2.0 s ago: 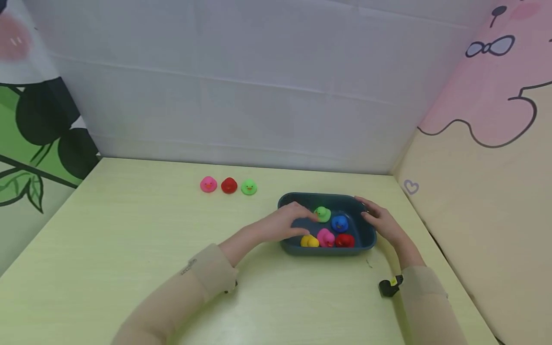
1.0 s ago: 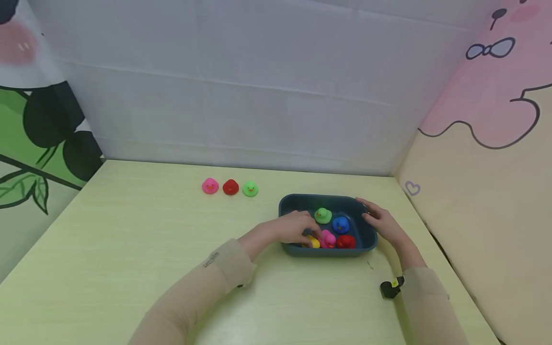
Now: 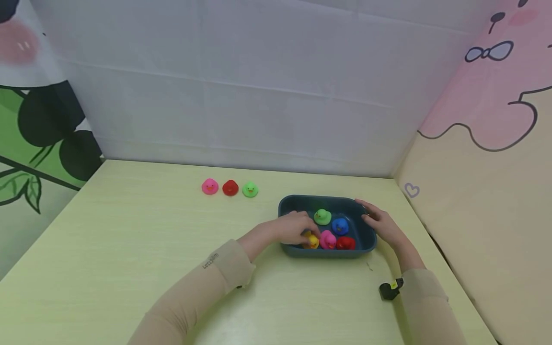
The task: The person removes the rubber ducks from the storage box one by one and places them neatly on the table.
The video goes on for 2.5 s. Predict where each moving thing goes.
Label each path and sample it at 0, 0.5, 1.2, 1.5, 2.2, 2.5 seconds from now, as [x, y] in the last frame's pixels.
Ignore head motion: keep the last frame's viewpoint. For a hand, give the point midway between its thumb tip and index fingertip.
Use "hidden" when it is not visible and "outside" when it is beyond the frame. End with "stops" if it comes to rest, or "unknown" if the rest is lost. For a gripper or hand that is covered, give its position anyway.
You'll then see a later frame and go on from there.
yellow rubber duck: [312, 241] [311, 240] [307, 229] [303, 224] [290, 212] [281, 204]
left hand: [308, 241] [307, 240] [302, 228] [298, 223] [284, 211] [275, 205]

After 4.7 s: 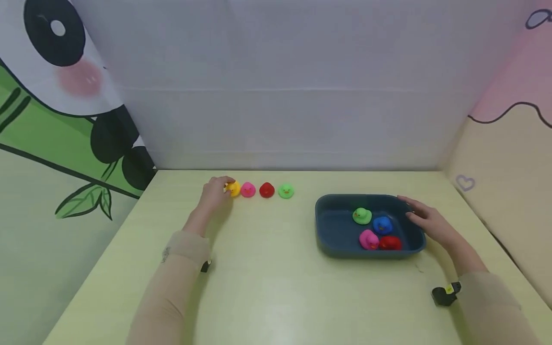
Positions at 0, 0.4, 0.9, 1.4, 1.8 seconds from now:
left hand: [226, 186] [222, 186] [223, 186] [222, 183] [227, 174]

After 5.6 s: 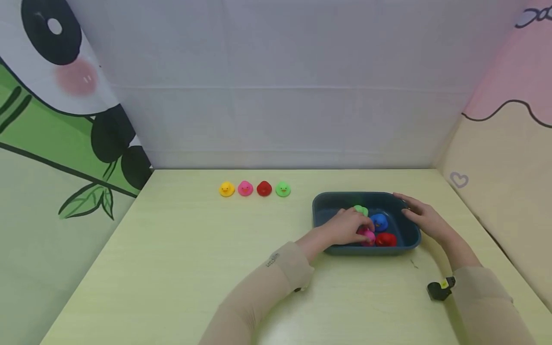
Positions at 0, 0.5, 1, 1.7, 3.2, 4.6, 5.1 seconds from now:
pink rubber duck: [367, 237] [365, 235] [365, 233] [355, 226] [293, 204] [286, 209] [286, 209]
left hand: [363, 236] [362, 235] [361, 231] [349, 224] [286, 204] stops

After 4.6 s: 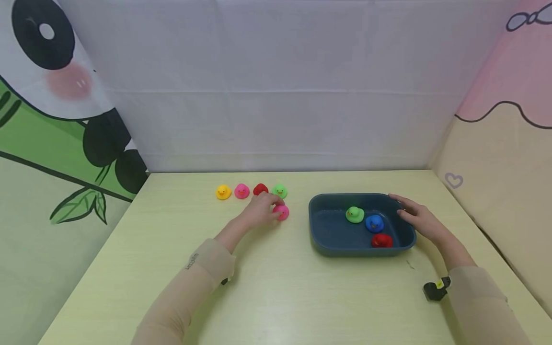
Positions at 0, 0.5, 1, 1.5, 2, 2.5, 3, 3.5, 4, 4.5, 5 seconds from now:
left hand: [276, 210] [276, 208] [281, 207] [294, 206] [310, 206] [326, 212] [336, 215] [343, 217] [346, 217] [346, 218] [346, 222]

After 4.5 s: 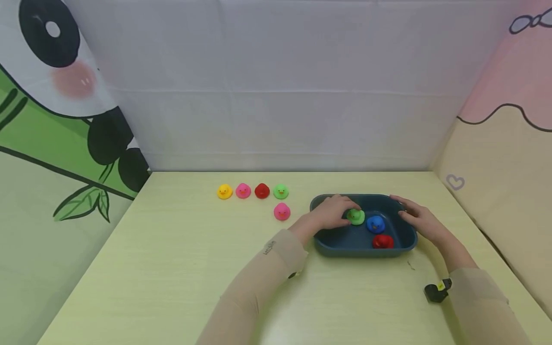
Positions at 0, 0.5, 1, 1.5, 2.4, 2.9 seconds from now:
green rubber duck: [356, 217] [353, 221] [353, 223] [352, 222] [345, 218] [333, 209]
left hand: [347, 216] [347, 220] [346, 222] [345, 221] [338, 217] [327, 210]

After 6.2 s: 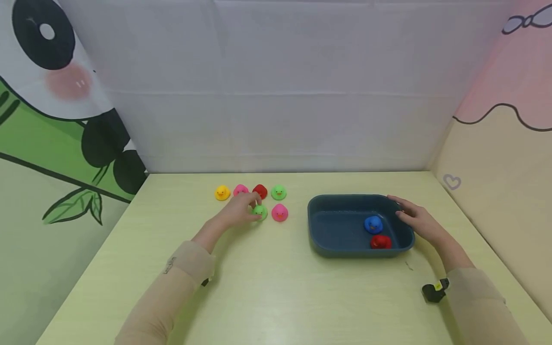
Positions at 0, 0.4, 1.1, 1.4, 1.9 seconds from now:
left hand: [254, 211] [251, 214] [254, 211] [261, 209] [279, 208]

